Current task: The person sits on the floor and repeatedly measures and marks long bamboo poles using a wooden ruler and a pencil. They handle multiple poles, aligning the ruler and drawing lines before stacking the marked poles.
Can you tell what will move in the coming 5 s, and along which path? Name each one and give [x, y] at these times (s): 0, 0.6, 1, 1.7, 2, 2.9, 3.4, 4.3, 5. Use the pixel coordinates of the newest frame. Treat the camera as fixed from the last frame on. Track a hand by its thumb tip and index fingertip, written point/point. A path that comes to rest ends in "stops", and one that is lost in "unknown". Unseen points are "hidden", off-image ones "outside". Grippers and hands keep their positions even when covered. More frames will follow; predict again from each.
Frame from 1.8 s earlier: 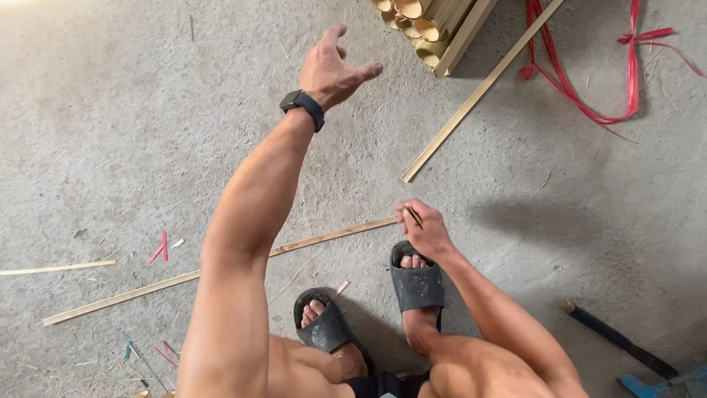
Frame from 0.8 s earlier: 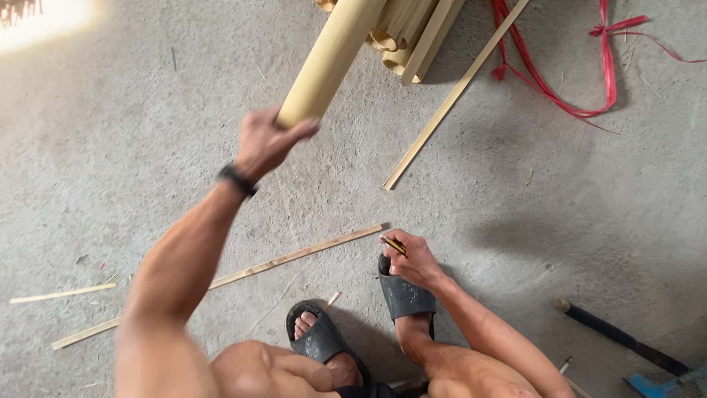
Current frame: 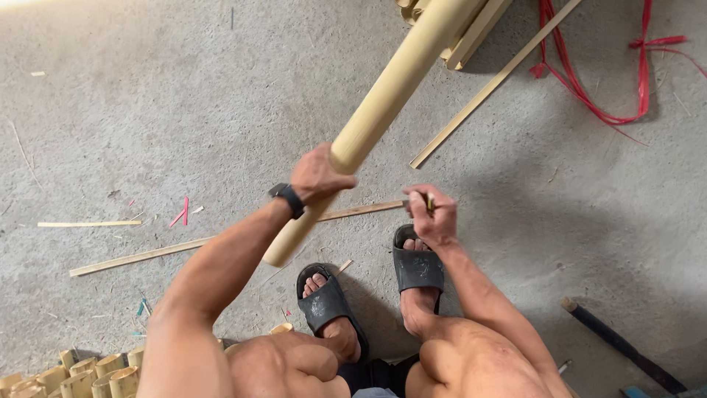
yellow pencil: [430, 205] [336, 211] [395, 172] [435, 194] [436, 199] [431, 199] [427, 197] [359, 233] [417, 209]
long wooden ruler strip: [210, 240] [205, 234] [279, 207] [385, 202] [389, 213] [383, 204] [382, 205] [340, 211] [195, 244]
cracked yellow bamboo pole: [370, 119] [400, 225] [397, 224] [399, 215] [391, 207] [398, 218] [391, 218] [342, 227] [240, 248]
left hand: [349, 184]/[334, 158] [286, 265]/[287, 236] [285, 252]/[280, 223] [208, 232]/[186, 234] [190, 233]/[190, 234] [191, 235]/[187, 237] [193, 237]/[189, 238] [339, 240]/[343, 207] [235, 267]/[237, 239]
right hand: [414, 193]/[405, 192] [348, 218]/[352, 204] [416, 181]/[400, 163] [438, 205]/[435, 191] [442, 209]/[435, 196] [436, 208]/[429, 196] [432, 205]/[429, 195] [375, 217]/[366, 202] [385, 223]/[388, 219]

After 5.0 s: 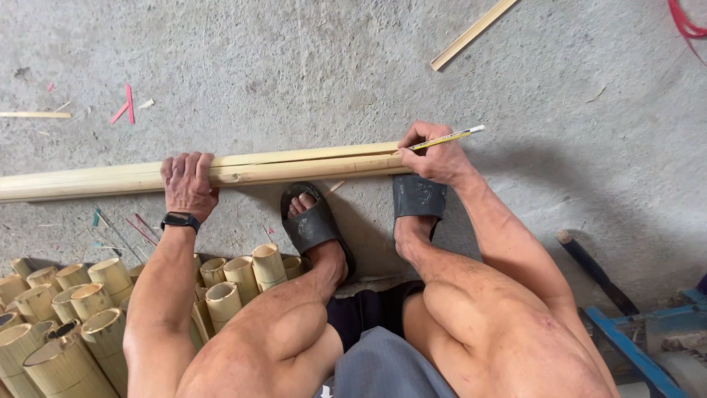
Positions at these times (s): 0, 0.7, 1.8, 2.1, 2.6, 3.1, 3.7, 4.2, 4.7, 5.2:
yellow pencil: [444, 138] [440, 157] [441, 159] [445, 157] [441, 148] stops
long wooden ruler strip: [155, 168] [155, 167] [195, 99] stops
left hand: [211, 188]/[209, 156] [215, 188]/[212, 155] [314, 177]/[300, 134] [347, 184]/[348, 152] [344, 183]/[347, 148] [344, 178]/[344, 141] stops
right hand: [401, 152]/[404, 146] [398, 157]/[405, 155] [395, 157]/[401, 154] [399, 155]/[408, 156] [400, 153]/[408, 155] [398, 150]/[406, 153] [398, 152]/[407, 154] [399, 155]/[407, 156] stops

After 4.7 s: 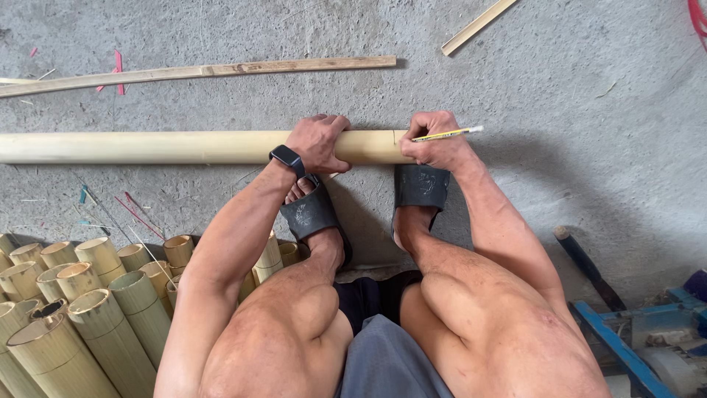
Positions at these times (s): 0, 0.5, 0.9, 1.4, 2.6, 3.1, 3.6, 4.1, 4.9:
yellow pencil: [444, 135] [441, 136] [446, 133] [444, 135] [461, 147] [458, 153] [469, 137] [482, 151] [449, 111]
cracked yellow bamboo pole: [204, 147] [204, 144] [203, 141] [204, 133] outside hidden hidden hidden hidden
left hand: [346, 163]/[342, 128] [342, 163]/[342, 127] [344, 162]/[346, 124] [350, 156]/[350, 125] outside [76, 182]/[73, 155] outside outside [344, 43]/outside
right hand: [403, 144]/[411, 147] [403, 147]/[411, 149] [403, 143]/[413, 145] [406, 145]/[413, 145] [415, 129]/[420, 134] [409, 136]/[414, 137] [450, 120]/[439, 117] [472, 141]/[456, 137] [432, 129]/[419, 125]

